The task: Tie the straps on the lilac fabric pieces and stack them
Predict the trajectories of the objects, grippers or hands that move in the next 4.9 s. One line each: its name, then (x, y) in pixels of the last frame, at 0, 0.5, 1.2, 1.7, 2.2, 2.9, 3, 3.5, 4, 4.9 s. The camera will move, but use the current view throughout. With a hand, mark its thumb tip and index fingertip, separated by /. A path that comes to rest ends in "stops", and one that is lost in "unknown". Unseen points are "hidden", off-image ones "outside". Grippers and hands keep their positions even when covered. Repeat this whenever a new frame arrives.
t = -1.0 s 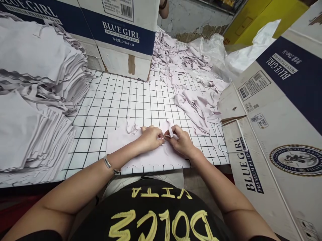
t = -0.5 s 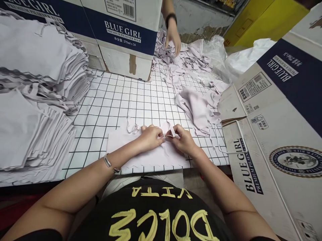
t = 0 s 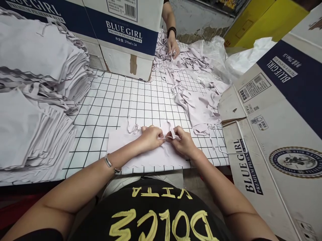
lilac camisole with straps: (147, 154) (147, 154) (148, 150) (157, 176) hidden hidden hidden hidden hidden hidden
lilac camisole with straps: hidden hidden hidden hidden hidden hidden hidden (174, 81) (177, 94) (174, 112)
left hand: (165, 139)/(162, 141) (163, 140)/(160, 142) (112, 153)/(104, 155) (113, 152)/(106, 158) unknown
right hand: (170, 139)/(172, 137) (170, 140)/(171, 139) (180, 150)/(187, 153) (184, 152)/(186, 146) (123, 37)/(120, 36) (5, 143)/(4, 141) (5, 155)/(6, 147) (187, 101)/(187, 101) (186, 92)/(190, 91) (190, 111)/(185, 102)

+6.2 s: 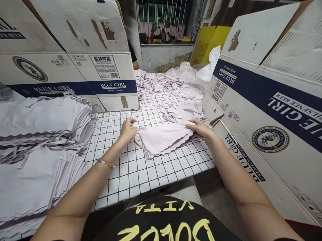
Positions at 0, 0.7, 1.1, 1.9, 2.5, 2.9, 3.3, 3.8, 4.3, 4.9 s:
lilac camisole with straps: (164, 138) (170, 116) (154, 100) (139, 50) (150, 152) (149, 167) (150, 165) (153, 163) stops
left hand: (138, 130)/(139, 124) (182, 90)/(178, 90) (128, 79)/(122, 77) (98, 29)/(95, 27) (122, 179)/(130, 181) (125, 129)/(125, 132) (140, 120)/(137, 118) (142, 116)/(143, 115) (144, 116)/(143, 118) (136, 102)/(133, 102)
right hand: (186, 125)/(188, 122) (174, 121)/(180, 112) (184, 99)/(188, 97) (172, 40)/(175, 40) (181, 156)/(178, 158) (144, 155)/(139, 150) (133, 140)/(131, 135) (144, 116)/(146, 116) (146, 119)/(148, 117) (145, 115)/(147, 112)

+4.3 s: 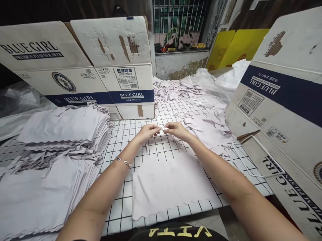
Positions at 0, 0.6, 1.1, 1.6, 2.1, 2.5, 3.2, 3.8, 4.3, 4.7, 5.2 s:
left hand: (162, 129)/(160, 131) (154, 114)/(150, 114) (155, 131)/(159, 132) (153, 137)/(154, 137) (149, 137)/(149, 137) (149, 139)/(155, 142) (149, 154)/(156, 151) (149, 145)/(153, 146) (146, 145)/(149, 144) (147, 146)/(150, 146) (144, 145)/(147, 147)
right hand: (164, 132)/(165, 130) (161, 127)/(163, 124) (157, 125)/(158, 126) (156, 137)/(158, 139) (150, 144)/(152, 142) (154, 140)/(156, 140) (158, 138)/(160, 137) (152, 142)/(156, 144) (150, 152)/(152, 152) (170, 162)/(172, 160) (175, 168)/(176, 167)

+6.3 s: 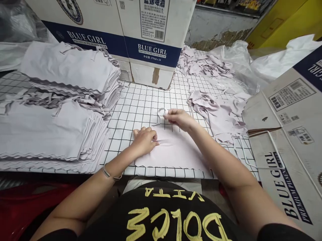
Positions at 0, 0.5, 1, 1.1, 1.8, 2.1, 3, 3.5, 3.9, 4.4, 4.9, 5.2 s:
lilac camisole with straps: (172, 150) (169, 152) (169, 153) (169, 153) (169, 150) (170, 150) (169, 146) (169, 146) (171, 144) (178, 155) (178, 156) (174, 153)
left hand: (158, 143)/(155, 141) (160, 140)/(158, 142) (160, 141)/(156, 143) (160, 141)/(156, 143) (160, 177)/(166, 160) (158, 179)/(165, 161) (204, 179)/(211, 163) (206, 179)/(211, 163) (205, 179)/(211, 164) (203, 134)/(212, 137) (202, 127)/(202, 135) (184, 145)/(180, 141)
right hand: (163, 115)/(168, 116) (162, 137)/(165, 138) (161, 137)/(165, 139) (160, 138)/(165, 140) (153, 115)/(158, 110) (151, 105)/(151, 103) (187, 112)/(192, 113) (187, 121)/(192, 120) (195, 91)/(196, 90) (222, 150)/(224, 134) (200, 153)/(199, 154) (203, 141)/(202, 140)

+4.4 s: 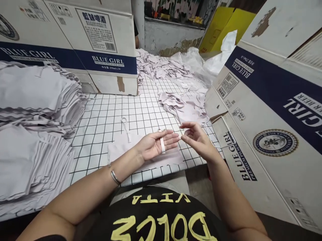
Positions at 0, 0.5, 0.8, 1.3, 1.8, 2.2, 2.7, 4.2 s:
left hand: (166, 130)/(173, 131) (165, 124)/(167, 132) (158, 144)/(153, 142) (158, 142)/(156, 144) stops
right hand: (181, 140)/(181, 126) (167, 148)/(167, 149) (169, 137)/(169, 135) (161, 139)/(162, 136) (162, 140)/(161, 137) (161, 141)/(161, 138) (162, 139)/(161, 137) (157, 141)/(160, 136)

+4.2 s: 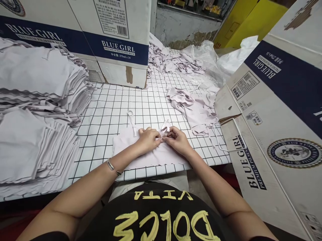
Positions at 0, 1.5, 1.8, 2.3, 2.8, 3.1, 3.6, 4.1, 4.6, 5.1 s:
lilac camisole with straps: (151, 154) (151, 149) (151, 149) (152, 150) (4, 114) outside outside outside stops
lilac camisole with straps: hidden hidden hidden hidden hidden hidden hidden (186, 98) (195, 104) (173, 102)
left hand: (164, 139)/(160, 141) (141, 123)/(138, 129) (116, 157)/(105, 161) (117, 153)/(113, 155) unknown
right hand: (163, 138)/(167, 132) (173, 135)/(178, 121) (183, 154)/(190, 152) unknown

